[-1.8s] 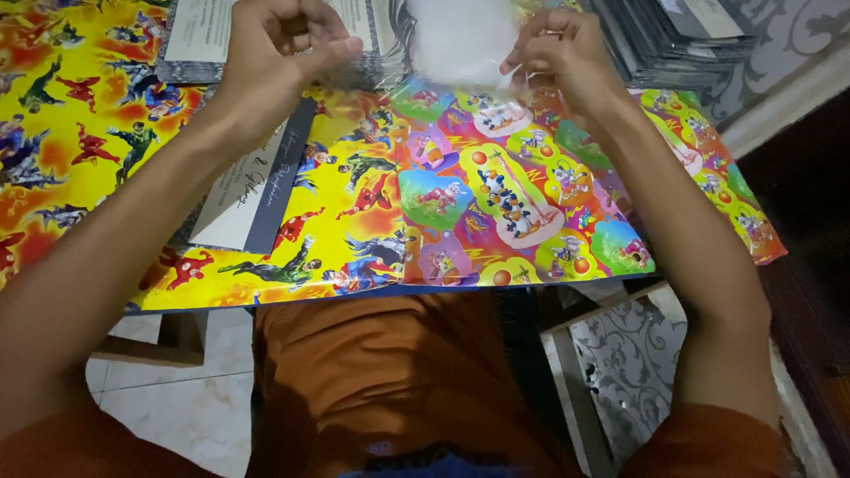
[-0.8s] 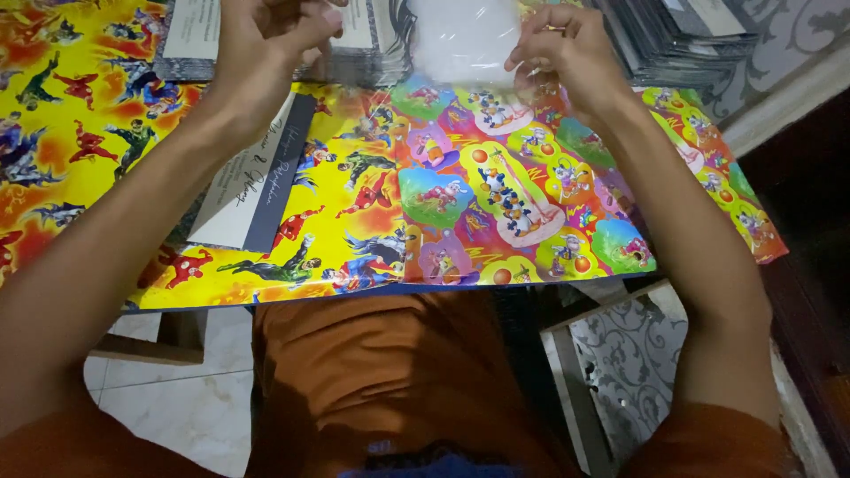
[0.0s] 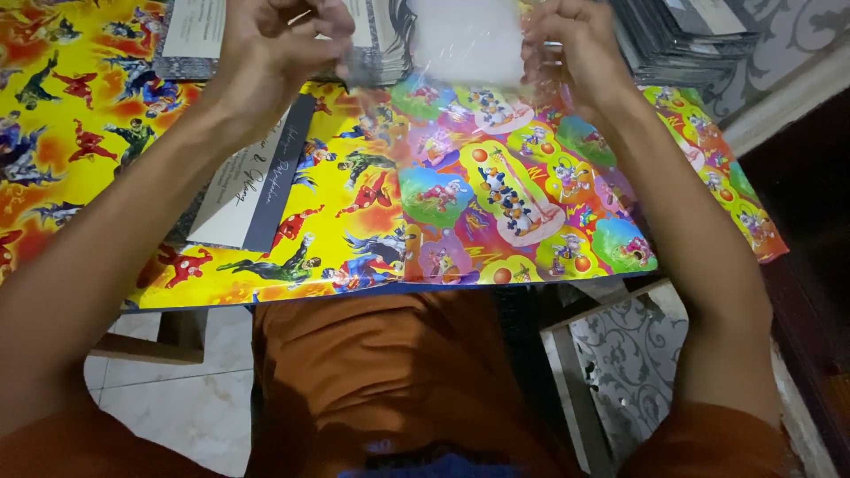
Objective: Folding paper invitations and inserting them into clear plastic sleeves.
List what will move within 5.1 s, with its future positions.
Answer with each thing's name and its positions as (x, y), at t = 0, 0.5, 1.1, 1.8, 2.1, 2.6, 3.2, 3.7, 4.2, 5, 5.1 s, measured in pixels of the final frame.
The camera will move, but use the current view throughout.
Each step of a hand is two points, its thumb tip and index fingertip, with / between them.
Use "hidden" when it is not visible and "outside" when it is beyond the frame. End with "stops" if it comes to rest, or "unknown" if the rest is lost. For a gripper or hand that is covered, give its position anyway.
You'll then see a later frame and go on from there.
clear plastic sleeve: (441, 66) (439, 64) (426, 40) (438, 41) (433, 39) (436, 39) (445, 45) (439, 39) (432, 42) (441, 37) (442, 38)
left hand: (336, 45)/(330, 29) (345, 49)/(344, 48) (308, 16)/(298, 10) (338, 17)/(341, 16) (318, 10)/(310, 6) (330, 33)/outside (318, 61)/(326, 15) (317, 36)/(335, 14) (327, 20)/outside (299, 7)/(330, 11) (310, 14)/outside
right hand: (531, 39)/(528, 38) (513, 24)/(516, 28) (532, 8)/(540, 9) (537, 3)/outside outside outside outside (553, 2)/outside outside outside/(533, 8) outside/(530, 6)

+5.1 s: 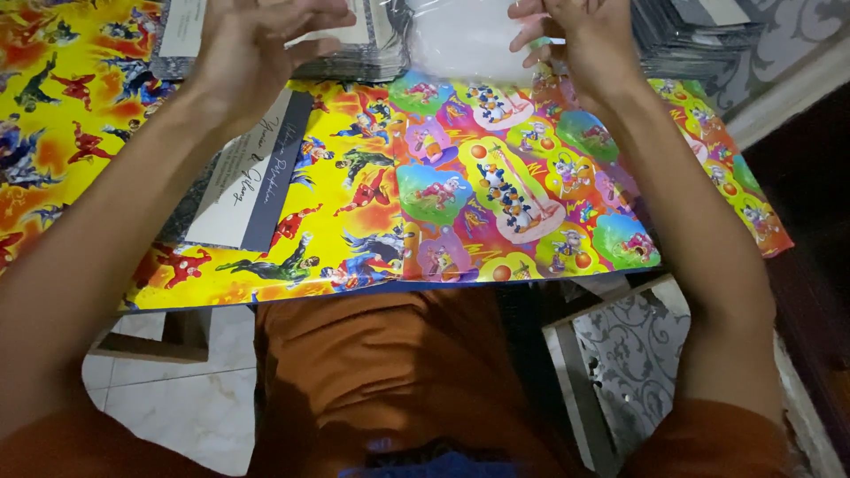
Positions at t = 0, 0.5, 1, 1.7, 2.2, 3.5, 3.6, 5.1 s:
clear plastic sleeve: (438, 33) (432, 36) (428, 36) (446, 49) (427, 53) (450, 58) (442, 58) (440, 58)
left hand: (305, 11)/outside (324, 15)/(324, 34) (308, 14)/(305, 20) (342, 46)/(330, 25) (310, 23)/(298, 22) (352, 47)/(341, 35) (321, 23)/(313, 19) (404, 128)/(432, 104)
right hand: outside outside outside/(526, 1) (537, 3)/(539, 12) (540, 8)/(534, 13) outside outside (433, 100)/(412, 119)

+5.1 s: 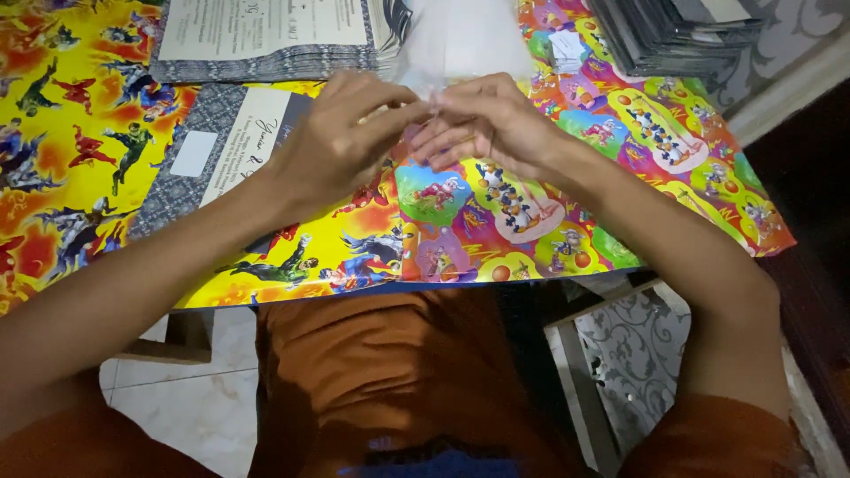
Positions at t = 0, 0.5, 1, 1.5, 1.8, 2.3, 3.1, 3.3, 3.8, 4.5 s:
clear plastic sleeve: (436, 60) (426, 63) (428, 52) (423, 45) (422, 44) (425, 41) (441, 74) (439, 84) (433, 73) (424, 43)
left hand: (401, 130)/(428, 106) (355, 69)/(357, 122) (365, 50)/(395, 83) (359, 54)/(359, 47) (367, 62)/(356, 40) (361, 62)/(347, 38) (377, 123)/(357, 86) (380, 141)/(360, 96) (381, 137)/(360, 85) (374, 62)/(343, 12)
right hand: (429, 101)/(409, 121) (466, 60)/(460, 67) (477, 47)/(472, 46) (479, 56)/(472, 69) (480, 46)/(472, 55) (485, 73)/(491, 59) (495, 128)/(501, 120) (499, 142)/(498, 130) (483, 108)/(484, 97) (469, 58)/(473, 49)

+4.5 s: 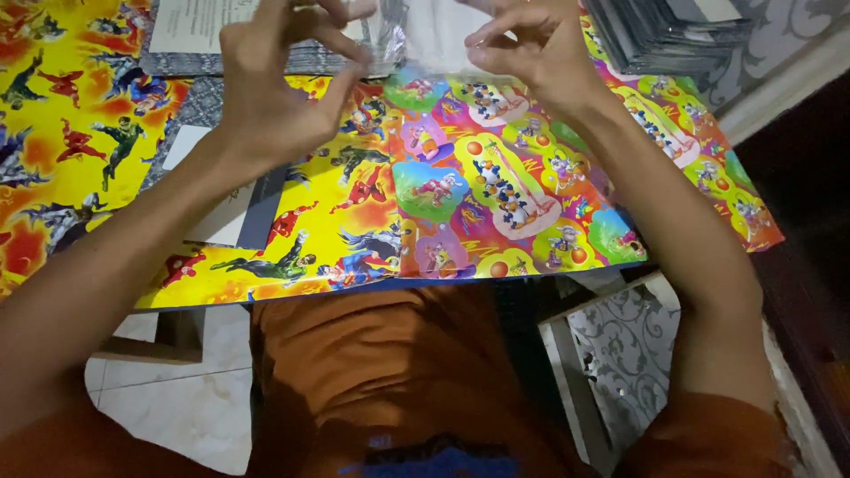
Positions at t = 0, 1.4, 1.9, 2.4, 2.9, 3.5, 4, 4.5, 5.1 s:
clear plastic sleeve: (425, 37) (429, 113) (424, 100) (433, 96) (431, 96) (428, 100) (427, 87) (428, 74) (432, 67)
navy and cream folded invitation: (236, 202) (236, 202) (236, 202) (236, 202) (236, 202) (236, 202) (236, 202) (235, 170) (242, 175)
left hand: (375, 56)/(346, 4) (397, 176)/(425, 109) (397, 169)/(425, 108) (420, 195)/(436, 135) (398, 171)/(427, 132) (438, 223)/(459, 142) (394, 105)/(388, 74) (279, 85)/(257, 101) (231, 98)/(207, 95)
right hand: (469, 53)/(472, 45) (477, 121)/(473, 119) (460, 101)/(461, 99) (472, 103)/(458, 107) (474, 106)/(458, 107) (472, 106)/(462, 106) (474, 70)/(460, 71) (451, 83)/(452, 66) (446, 79)/(449, 60)

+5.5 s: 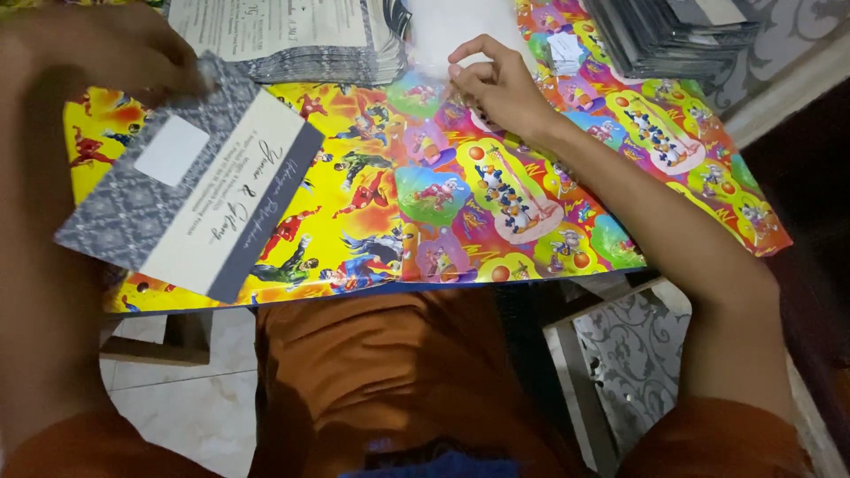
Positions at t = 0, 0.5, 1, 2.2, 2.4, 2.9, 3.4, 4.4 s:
navy and cream folded invitation: (199, 179) (250, 101) (404, 89) (430, 141) (430, 130) (422, 80) (428, 127) (420, 43)
left hand: (207, 84)/(179, 106) outside (331, 20)/(326, 20) (371, 62)/(383, 76) (364, 55)/(334, 92) (311, 17)/(311, 57) (350, 63)/(352, 94) (364, 58)/(329, 108)
right hand: (452, 71)/(450, 65) (480, 29)/(479, 24) (429, 105)/(415, 92) (456, 78)/(485, 105) (478, 49)/(514, 99) (520, 2)/(528, 41) (500, 19)/(513, 54) (475, 57)/(525, 76)

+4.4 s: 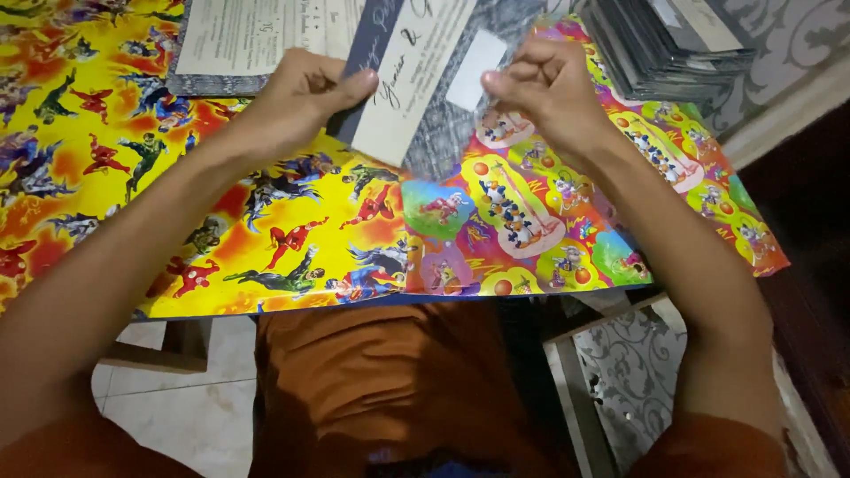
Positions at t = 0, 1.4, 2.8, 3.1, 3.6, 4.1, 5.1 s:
navy and cream folded invitation: (432, 66) (378, 154) (402, 57) (408, 69) (421, 101) (476, 67) (485, 154)
left hand: (376, 78)/(341, 123) (362, 74)/(351, 103) (356, 58)/(300, 80) (371, 71)/(315, 111) (379, 84)/(389, 125) (377, 100)/(411, 116) (424, 132)/(433, 109)
right hand: (482, 79)/(529, 98) (472, 137)/(456, 107) (492, 61)/(493, 32) (488, 85)/(488, 70) (451, 122)/(464, 42) (466, 158)/outside (515, 227)/(466, 90)

